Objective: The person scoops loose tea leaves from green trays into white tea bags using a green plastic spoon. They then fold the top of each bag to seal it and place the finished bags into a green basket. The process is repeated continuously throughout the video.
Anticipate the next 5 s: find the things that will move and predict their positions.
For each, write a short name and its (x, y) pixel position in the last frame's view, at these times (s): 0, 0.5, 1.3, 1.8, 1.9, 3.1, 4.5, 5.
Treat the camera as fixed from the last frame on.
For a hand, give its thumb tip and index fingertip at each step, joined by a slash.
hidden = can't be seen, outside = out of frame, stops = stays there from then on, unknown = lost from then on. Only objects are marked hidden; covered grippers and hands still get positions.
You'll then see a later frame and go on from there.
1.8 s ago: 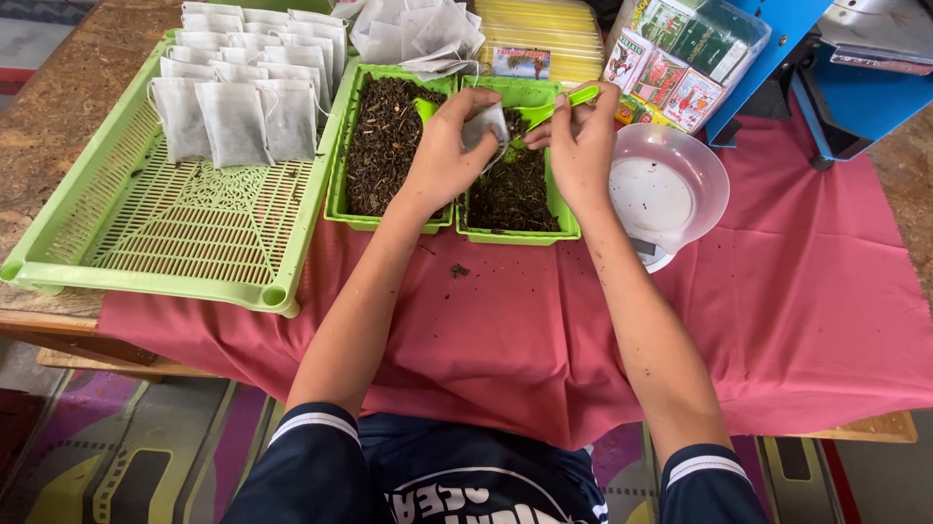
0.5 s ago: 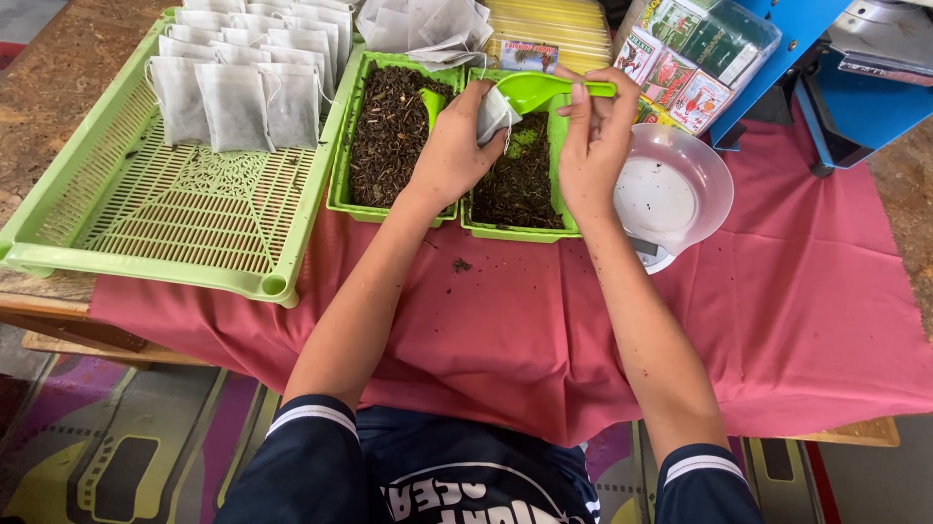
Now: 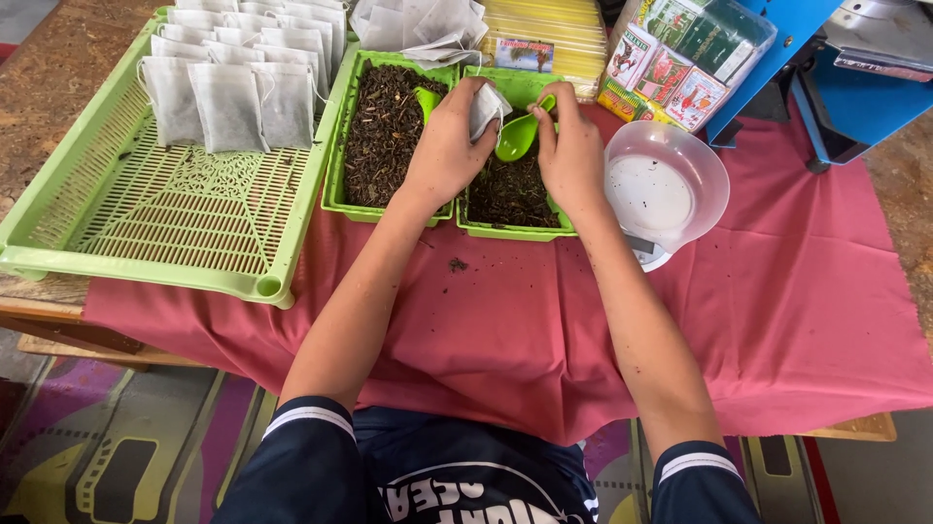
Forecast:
green plastic spoon: (526, 127) (501, 168) (525, 155) (572, 113) (569, 114) (545, 117) (580, 111) (523, 112)
white drawstring tea bag: (485, 111) (483, 111) (486, 111) (497, 123) (499, 128) (485, 117) (493, 128) (495, 133)
left hand: (494, 122)/(489, 90) (493, 122)/(493, 91) (489, 124)/(495, 92) (495, 144)/(507, 102) (499, 149)/(510, 105) (504, 127)/(495, 93) (509, 145)/(510, 103) (510, 153)/(515, 106)
right hand: (539, 109)/(543, 102) (505, 138)/(504, 104) (549, 106)/(543, 97) (633, 92)/(636, 77) (629, 95)/(630, 82) (559, 92)/(558, 84) (638, 79)/(629, 77) (549, 96)/(546, 87)

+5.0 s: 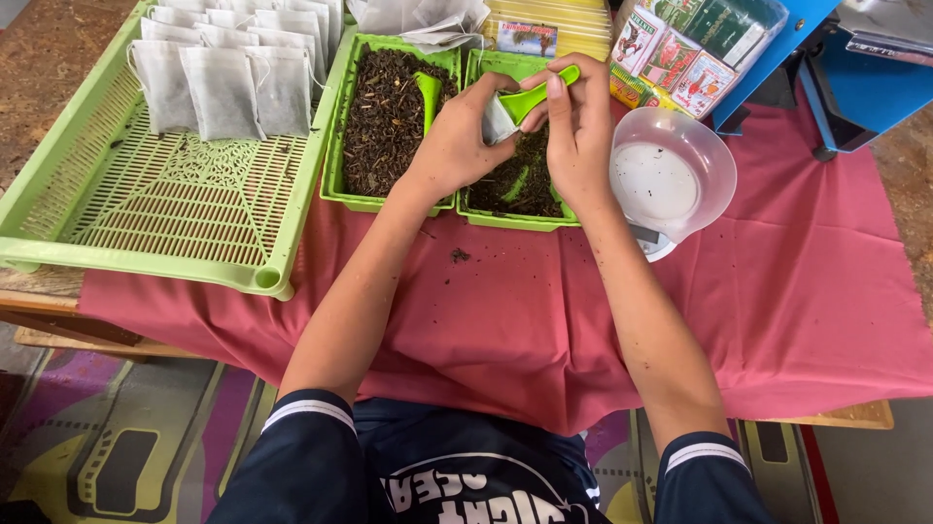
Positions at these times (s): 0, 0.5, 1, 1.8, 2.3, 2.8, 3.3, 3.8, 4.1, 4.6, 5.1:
green plastic spoon: (528, 99) (557, 79) (558, 112) (514, 154) (519, 157) (575, 111) (535, 92) (573, 111) (521, 164) (511, 160) (511, 160)
white drawstring tea bag: (497, 121) (491, 113) (490, 111) (490, 111) (493, 110) (495, 115) (490, 115) (488, 106) (492, 113) (496, 113) (522, 96)
left hand: (512, 141)/(517, 93) (508, 127)/(506, 89) (498, 124)/(510, 92) (499, 126)/(506, 93) (500, 126)/(511, 93) (505, 134)/(512, 94) (513, 130)/(509, 84) (506, 111)/(509, 85) (487, 79)/(508, 80) (488, 73)/(513, 77) (541, 129)/(526, 104)
right hand: (555, 82)/(551, 73) (601, 74)/(599, 62) (588, 73)/(584, 63) (520, 105)/(509, 93) (536, 103)/(532, 107) (635, 74)/(623, 73) (578, 90)/(571, 76) (628, 75)/(623, 61) (525, 112)/(524, 98) (512, 112)/(516, 121) (555, 83)/(552, 100)

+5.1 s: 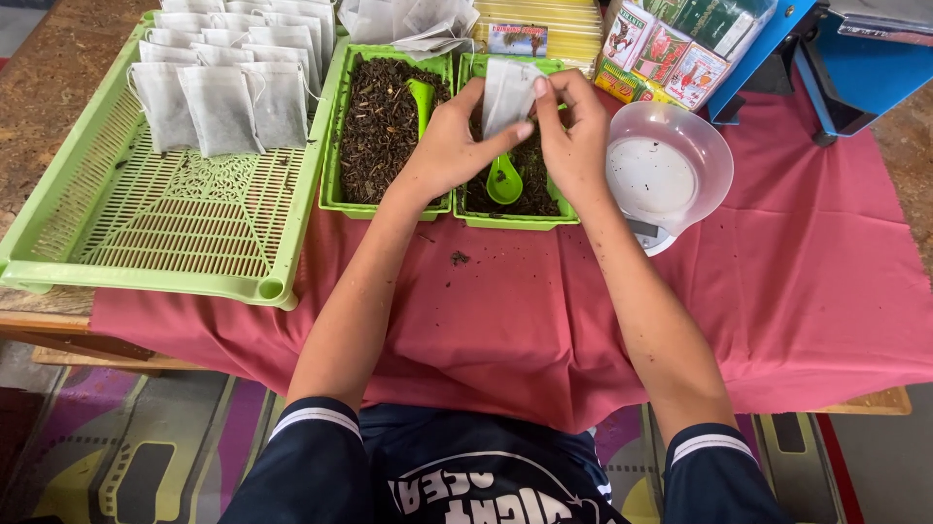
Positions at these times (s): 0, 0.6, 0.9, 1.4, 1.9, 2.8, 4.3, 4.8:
green plastic spoon: (501, 162) (501, 162) (501, 162) (501, 162) (493, 155) (513, 129) (549, 98) (568, 88)
white drawstring tea bag: (507, 98) (504, 69) (509, 66) (499, 79) (483, 47) (476, 50) (464, 91) (480, 93)
left hand: (527, 128)/(512, 105) (499, 97)/(491, 77) (499, 96)/(501, 93) (491, 84)/(489, 92) (473, 77)/(462, 80) (466, 80)/(454, 71) (438, 93)/(444, 72) (444, 103)/(460, 76)
right hand: (539, 83)/(538, 100) (519, 99)/(529, 101) (507, 110)/(506, 96) (504, 116)/(507, 108) (488, 154)/(485, 133) (519, 118)/(524, 109) (564, 77)/(575, 95) (590, 70)/(600, 88)

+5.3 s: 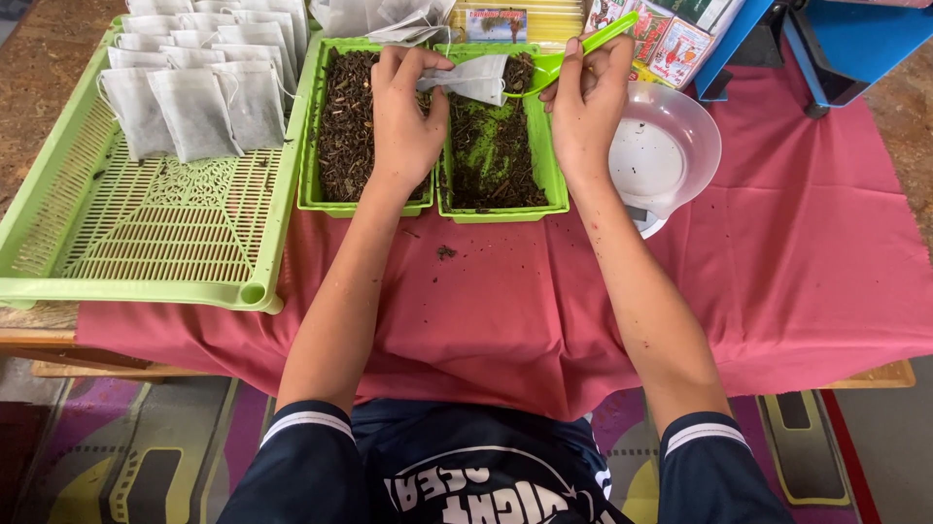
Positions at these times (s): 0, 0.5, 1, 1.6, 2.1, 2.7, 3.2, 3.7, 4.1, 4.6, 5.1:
green plastic spoon: (557, 63) (527, 51) (571, 48) (488, 158) (475, 158) stops
white drawstring tea bag: (471, 79) (484, 75) (445, 41) (440, 37) (466, 51) (467, 93) (475, 104) (478, 100) (485, 94) (495, 72) (510, 85)
left hand: (434, 90)/(448, 68) (460, 95)/(463, 77) (439, 67)/(433, 56) (441, 70)/(436, 38) (463, 84)/(461, 68) (451, 66)/(446, 68) (468, 72)/(448, 95) (460, 64)/(449, 90) (452, 60)/(458, 72) (476, 91)/(474, 93) (496, 116)/(492, 118)
right hand: (577, 45)/(585, 61) (542, 54)/(548, 44) (597, 40)/(612, 24) (481, 140)/(501, 135) (486, 99)/(484, 75) (472, 112)/(475, 83) (490, 90)/(490, 105) (495, 83)/(493, 98) (503, 75)/(503, 94) (487, 89)/(491, 73) (508, 73)/(507, 62)

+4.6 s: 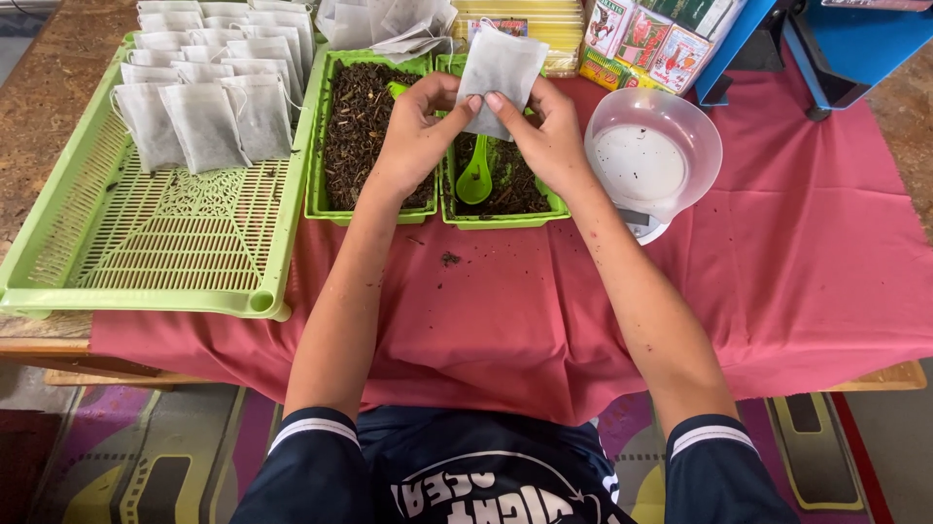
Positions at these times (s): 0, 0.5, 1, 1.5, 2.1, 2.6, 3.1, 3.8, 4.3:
white drawstring tea bag: (499, 82) (514, 94) (511, 82) (506, 88) (495, 110) (494, 107) (494, 103) (490, 138) (490, 144)
left hand: (480, 100)/(478, 102) (500, 125)/(497, 126) (498, 120)/(493, 115) (498, 116)/(495, 115) (490, 98)/(499, 92) (485, 96)/(474, 104) (481, 98)/(476, 94) (468, 137)/(475, 125) (464, 144)/(474, 133)
right hand: (491, 99)/(495, 82) (512, 82)/(511, 72) (521, 76)/(519, 56) (510, 84)/(505, 73) (496, 97)/(491, 84) (505, 87)/(502, 90) (503, 90)/(500, 85) (501, 132)/(507, 131) (499, 142)/(504, 135)

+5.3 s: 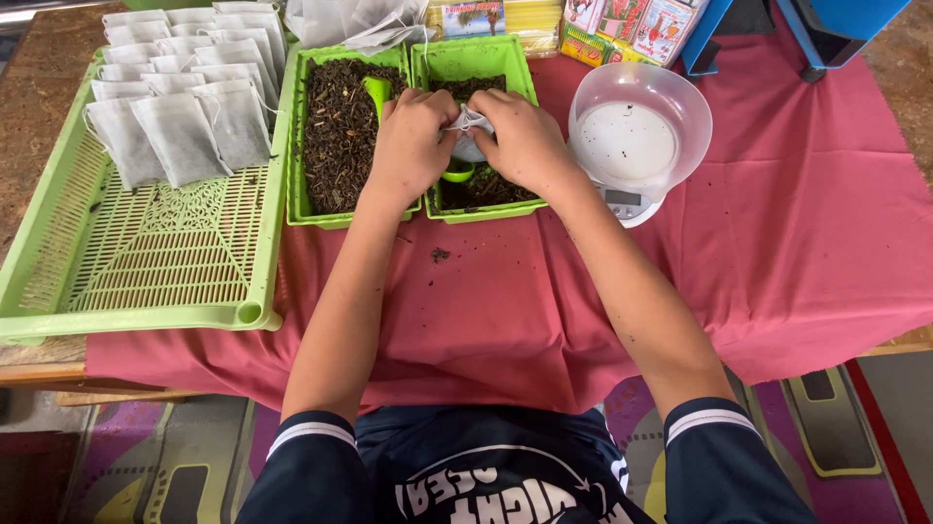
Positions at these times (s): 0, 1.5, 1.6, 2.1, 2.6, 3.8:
left hand: (443, 134)/(445, 129) (454, 122)/(453, 111) (449, 119)/(450, 108) (446, 126)/(443, 112) (440, 128)/(444, 117) (450, 131)/(448, 122)

